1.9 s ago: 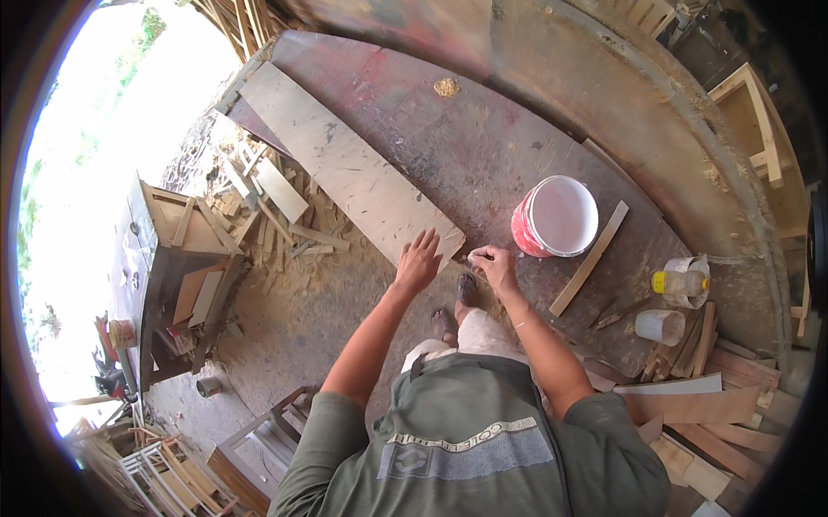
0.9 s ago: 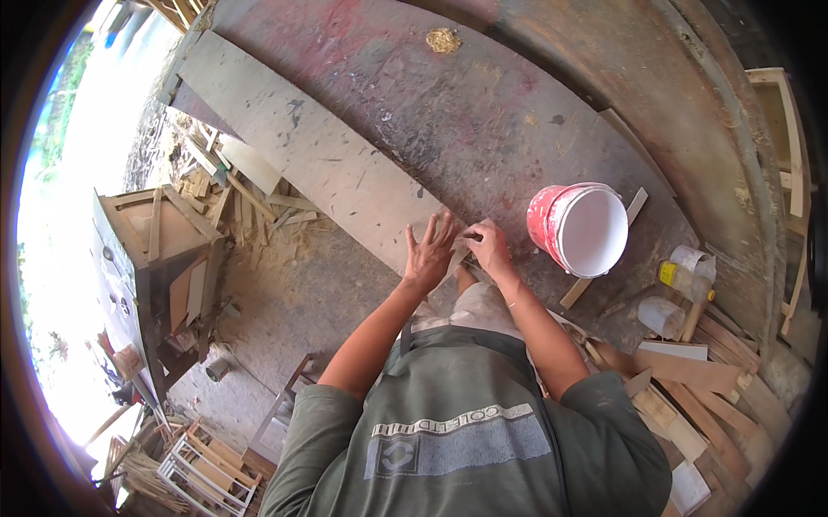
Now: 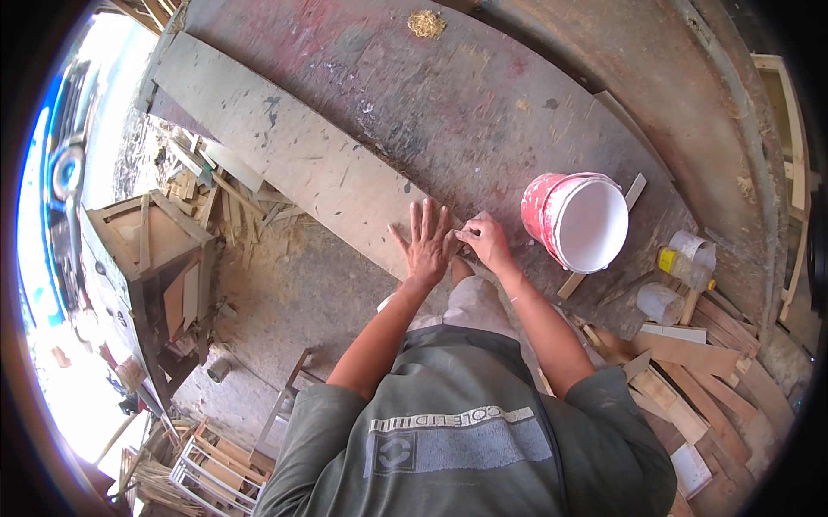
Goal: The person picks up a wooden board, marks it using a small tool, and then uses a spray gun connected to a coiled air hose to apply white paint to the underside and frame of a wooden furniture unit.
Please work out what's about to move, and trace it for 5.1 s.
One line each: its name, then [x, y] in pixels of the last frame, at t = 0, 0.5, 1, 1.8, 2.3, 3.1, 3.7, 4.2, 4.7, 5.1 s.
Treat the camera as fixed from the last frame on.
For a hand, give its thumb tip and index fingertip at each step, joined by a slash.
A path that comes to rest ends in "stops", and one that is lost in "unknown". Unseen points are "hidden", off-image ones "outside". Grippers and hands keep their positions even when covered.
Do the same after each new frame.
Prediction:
orange-handled pliers: hidden hidden hidden hidden hidden hidden [176, 303] [358, 320] [484, 307] [468, 285]
left hand: [451, 234]/[445, 208] [447, 231]/[440, 207] [460, 237]/[453, 210] [466, 224]/[446, 196] [319, 255]/[298, 241] [162, 273]/[164, 274] [180, 301]/[192, 300] [362, 339]/[370, 320] [435, 226]/[445, 197] unknown
right hand: [457, 234]/[466, 233] [453, 232]/[462, 230] [467, 238]/[476, 237] [476, 218]/[483, 207] [397, 212]/[403, 195] [321, 297]/[328, 291] [280, 324]/[288, 313] [358, 307]/[380, 281] [477, 295]/[490, 285] [464, 273]/[476, 265]

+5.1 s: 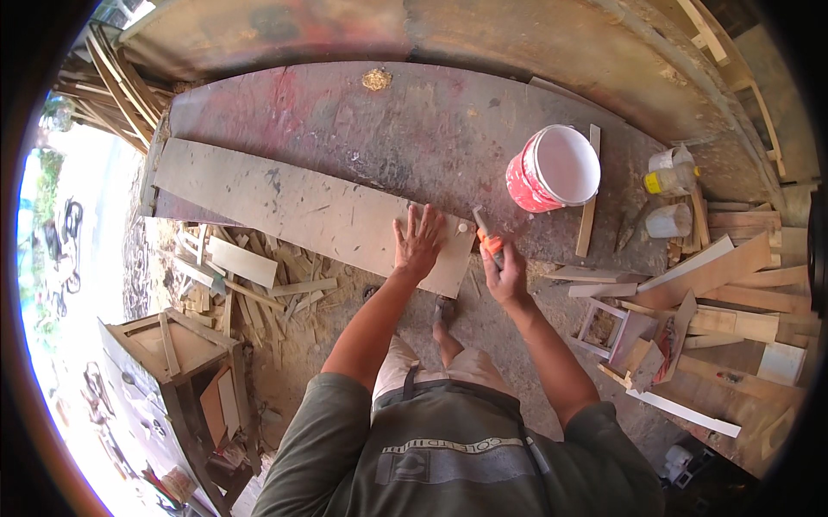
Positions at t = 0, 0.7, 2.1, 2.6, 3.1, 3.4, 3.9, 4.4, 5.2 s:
paint-stained wooden board: [304, 209] [304, 209] [302, 219] [246, 305] [251, 420] [286, 501] outside outside outside
orange-handled pliers: [489, 240] [485, 235] [606, 220] [606, 220] [606, 220] [606, 220] hidden hidden hidden
right hand: [484, 250]/[490, 238] [482, 246]/[492, 243] [509, 282]/[513, 276] [460, 288]/[461, 281] [342, 352]/[339, 357] [284, 426]/[272, 401] [324, 462]/[310, 456] outside outside

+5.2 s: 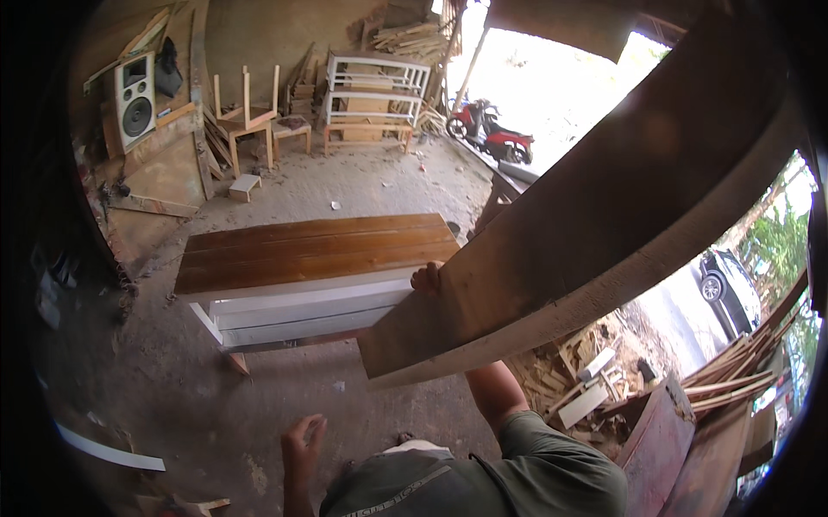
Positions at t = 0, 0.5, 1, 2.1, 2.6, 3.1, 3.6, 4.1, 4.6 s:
paint-stained wooden board: [582, 233] [567, 289] [580, 277] [578, 258] [583, 253] [590, 256] [594, 255] [557, 291] [481, 309]
left hand: [323, 425]/[318, 418] [444, 372]/[427, 348] [516, 346]/[512, 345] [560, 315]/[554, 311] [560, 296]/[554, 295] [575, 308]/[569, 307] [594, 304]/[587, 300] [385, 258]/[386, 283] [391, 385]/[379, 378]
right hand: [450, 275]/[440, 287] [465, 281]/[456, 292] [467, 276]/[453, 290] [453, 273]/[445, 294] [446, 279]/[441, 297] [459, 276]/[448, 299] [466, 278]/[449, 299] [487, 283]/[472, 295] [438, 275]/[435, 286]

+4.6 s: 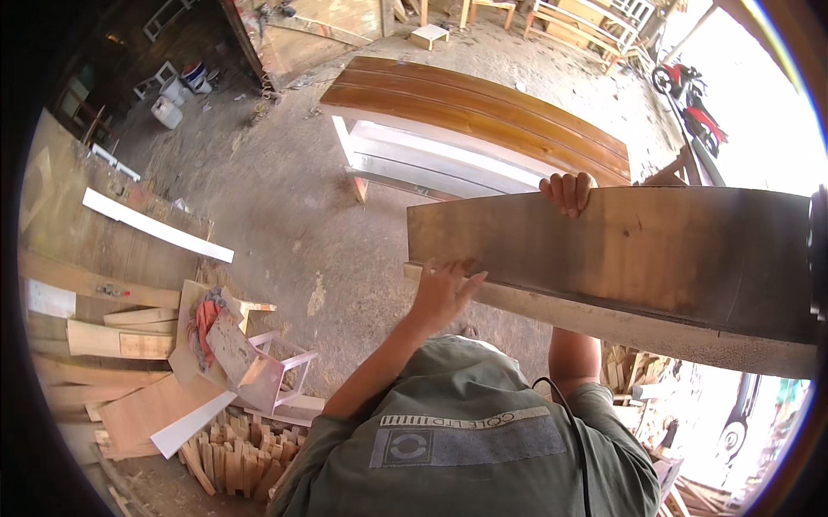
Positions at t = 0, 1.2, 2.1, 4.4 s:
paint-stained wooden board: [615, 265] [497, 97] [233, 114] [415, 169]
left hand: [480, 281]/[474, 266] [239, 227]/[246, 228] [138, 85]/[129, 74] [356, 129]/[349, 120]
right hand: [596, 199]/[585, 208] [400, 80]/[392, 95] [321, 71]/[339, 93] [436, 139]/[445, 137]

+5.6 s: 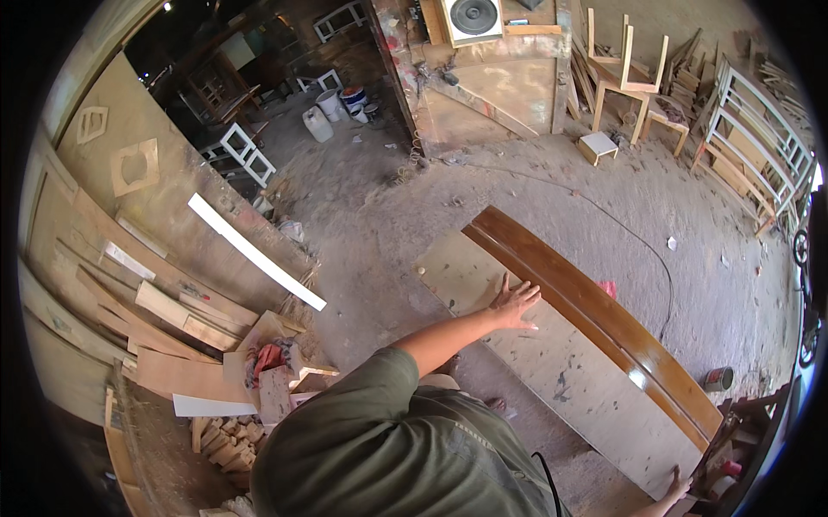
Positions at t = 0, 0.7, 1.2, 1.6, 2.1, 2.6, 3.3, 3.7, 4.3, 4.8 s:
paint-stained wooden board: [563, 368] [555, 361] [629, 369] stops
left hand: [533, 328]/[537, 293] [529, 312]/[529, 277] [414, 298]/[400, 286] [346, 338]/[343, 348] [376, 308]/[382, 298] [339, 223]/[342, 232] [340, 164]/[341, 173] [337, 153]/[338, 161] [356, 150]/[355, 157] [331, 145]/[331, 150]
right hand: [680, 462]/[698, 467] [661, 381]/[685, 371] [533, 321]/[545, 308] [457, 237]/[462, 223] [426, 207]/[435, 197] [404, 185]/[410, 182] [421, 125]/[430, 124] [430, 97]/[440, 94] [438, 100]/[447, 98] [417, 96]/[422, 94]

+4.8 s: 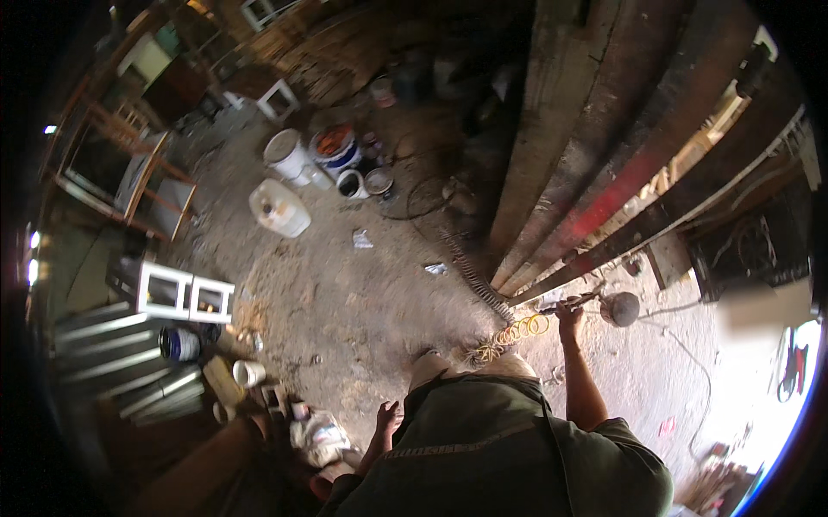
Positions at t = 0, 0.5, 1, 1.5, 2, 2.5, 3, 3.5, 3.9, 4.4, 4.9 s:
metal spray gun with paint cup: [598, 305] [573, 402] outside hidden hidden hidden hidden hidden hidden hidden outside
yellow coiled air hose: [515, 332] [489, 373] [499, 430] [522, 506] outside outside outside outside outside outside outside
left hand: [399, 400]/[396, 396] [425, 358]/[428, 348] outside outside unknown
right hand: [557, 304]/[565, 298] [511, 387]/[521, 383] outside unknown

